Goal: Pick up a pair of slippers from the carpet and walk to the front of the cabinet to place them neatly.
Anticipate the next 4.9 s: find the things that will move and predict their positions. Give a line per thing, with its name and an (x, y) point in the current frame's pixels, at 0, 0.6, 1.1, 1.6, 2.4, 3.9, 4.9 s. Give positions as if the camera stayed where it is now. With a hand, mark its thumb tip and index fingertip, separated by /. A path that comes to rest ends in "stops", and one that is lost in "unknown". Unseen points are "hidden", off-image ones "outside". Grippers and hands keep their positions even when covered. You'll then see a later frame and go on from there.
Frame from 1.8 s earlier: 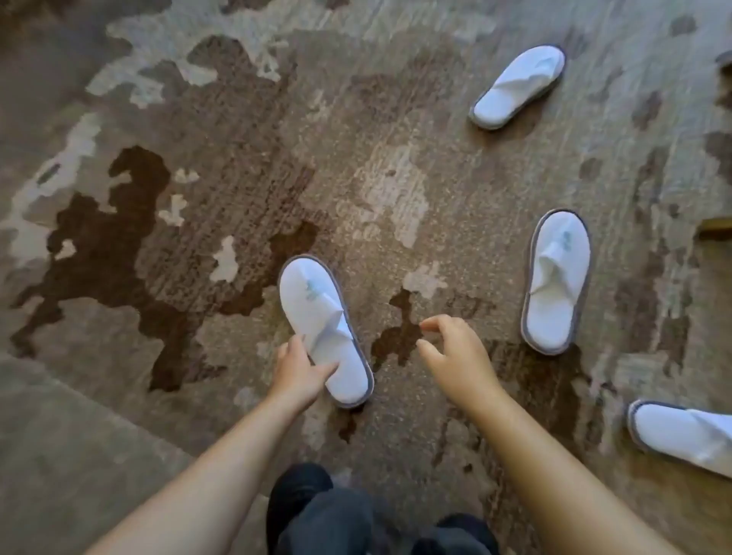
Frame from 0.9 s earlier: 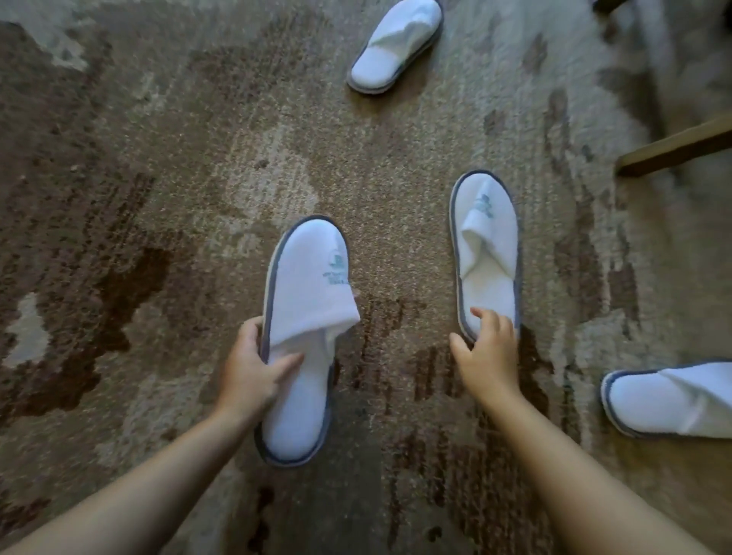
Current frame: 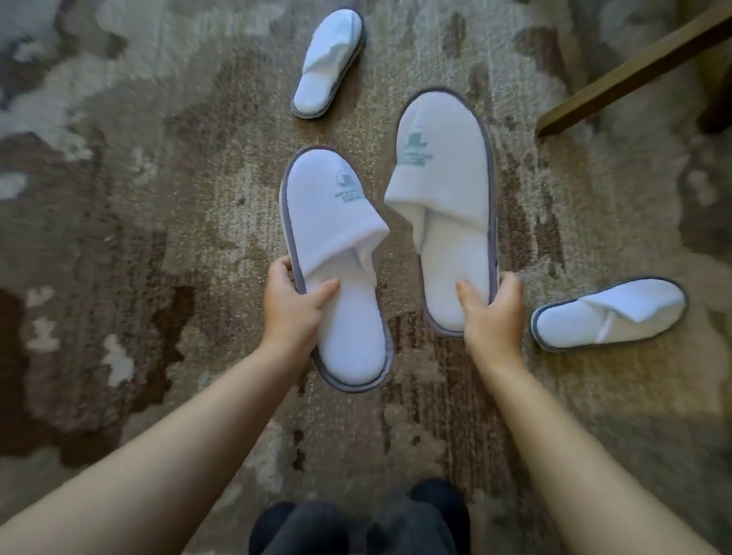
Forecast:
white slipper with gray trim: (336, 266) hidden hidden hidden hidden outside outside
white slipper with gray trim: (447, 212) hidden hidden hidden hidden outside outside

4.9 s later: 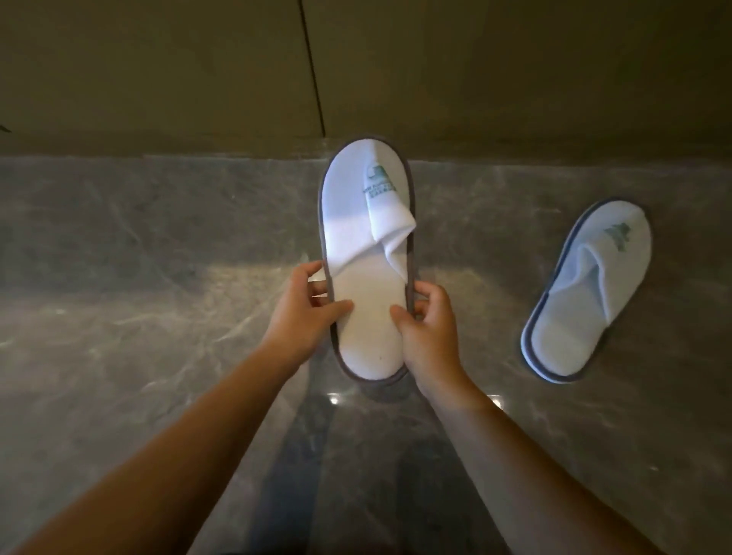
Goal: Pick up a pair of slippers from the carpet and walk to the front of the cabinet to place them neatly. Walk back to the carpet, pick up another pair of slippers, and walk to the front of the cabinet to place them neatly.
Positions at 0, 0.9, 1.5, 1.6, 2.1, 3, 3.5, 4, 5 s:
white slipper with gray trim: (367, 259) (329, 266) (320, 248) stops
white slipper with gray trim: (589, 289) (589, 289) (589, 289) (589, 289) (564, 285) (424, 250) (418, 252) hidden hidden
left hand: (351, 298)/(325, 262) (358, 361)/(345, 287) (356, 343)/(337, 276) (358, 339)/(340, 279) (353, 343)/(338, 282) stops
right hand: (390, 299)/(405, 280) (364, 343)/(389, 287) (429, 325)/(465, 283) (475, 332)/(528, 296) (487, 337)/(539, 314) (386, 329)/(432, 287) (377, 328)/(432, 281) unknown

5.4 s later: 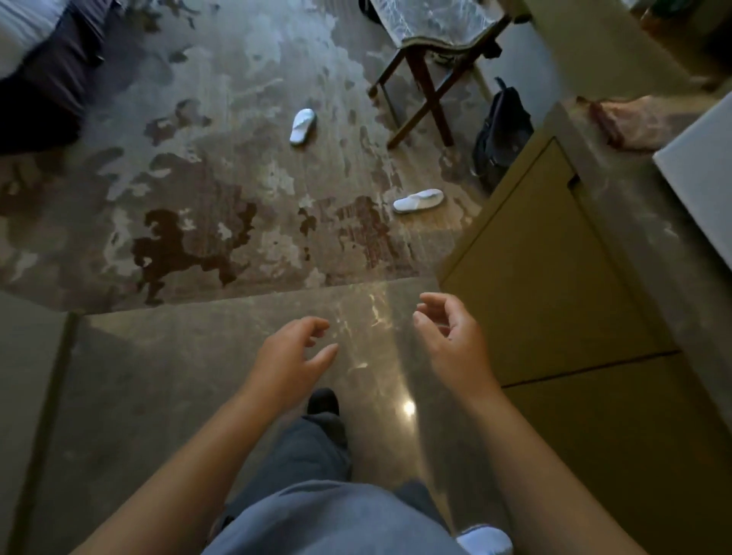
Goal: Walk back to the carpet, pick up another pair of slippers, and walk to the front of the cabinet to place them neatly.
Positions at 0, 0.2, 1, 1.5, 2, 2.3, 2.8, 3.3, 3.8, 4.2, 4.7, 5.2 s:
white slipper with gray trim: (302, 126) (302, 126) (302, 126) (302, 126) (302, 126) (303, 125) (330, 132) (383, 162) (392, 175) (405, 140) (464, 29) (462, 1)
white slipper with gray trim: (419, 200) (419, 200) (419, 200) (419, 200) (419, 200) (419, 200) (419, 200) (419, 199) (422, 206) (435, 160) (488, 51) (432, 57)
left hand: (337, 339)/(332, 314) (340, 207)/(333, 190) (295, 38)/(291, 39) (290, 37)/(290, 39) (303, 136)/(295, 130) (308, 141)/(292, 132) (321, 149)/(314, 135) (368, 173)/(370, 160) (377, 184)/(379, 172) (388, 148)/(388, 138) (433, 43)/(438, 34) (410, 24)/(447, 17)
right hand: (413, 309)/(412, 297) (413, 242)/(412, 230) (354, 1)/(353, 2) (326, 38)/(327, 40) (329, 148)/(335, 145) (330, 159)/(335, 154) (344, 154)/(351, 152) (397, 194)/(407, 197) (396, 203)/(415, 208) (408, 155)/(429, 162) (443, 34)/(471, 49) (386, 31)/(402, 39)

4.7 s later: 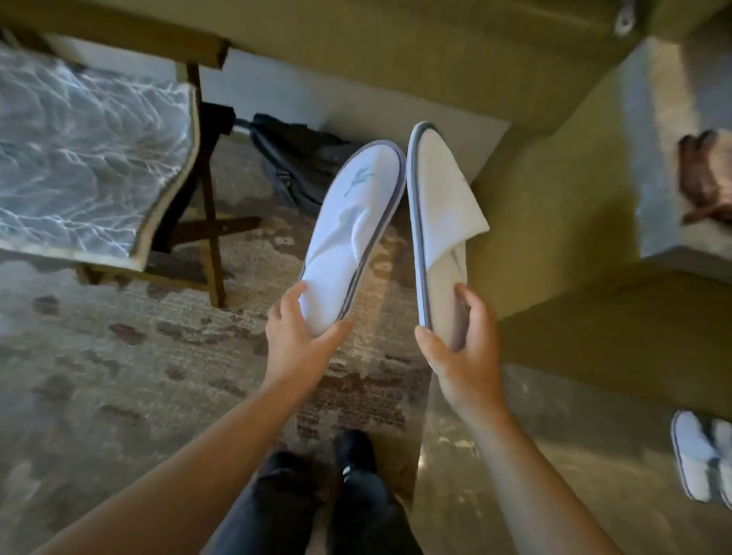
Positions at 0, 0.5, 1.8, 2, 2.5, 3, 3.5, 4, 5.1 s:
white slipper with gray trim: (349, 235) outside hidden outside outside outside outside outside outside
white slipper with gray trim: (444, 237) outside hidden outside outside outside outside outside outside
left hand: (349, 314)/(304, 273) outside/(608, 425) outside outside outside outside outside outside outside
right hand: (414, 325)/(451, 278) outside unknown

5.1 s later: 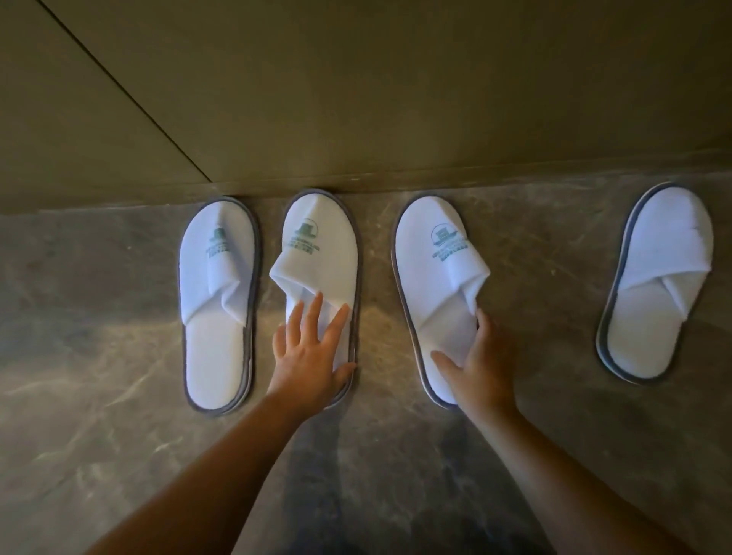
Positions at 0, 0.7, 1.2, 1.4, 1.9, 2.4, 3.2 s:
white slipper with gray trim: (441, 298) (430, 286) stops
white slipper with gray trim: (655, 283) (655, 283) (655, 283) (655, 283) (668, 280) (604, 276) (552, 282)
left hand: (356, 361)/(343, 300) (360, 366)/(345, 306) (369, 360)/(348, 304) (427, 366)/(413, 303) (475, 382)/(461, 308) stops
right hand: (428, 353)/(475, 308) (401, 365)/(451, 307) (406, 361)/(459, 306) (473, 353)/(519, 314) (581, 341)/(660, 322) (555, 365)/(611, 323) (521, 373)/(575, 322)

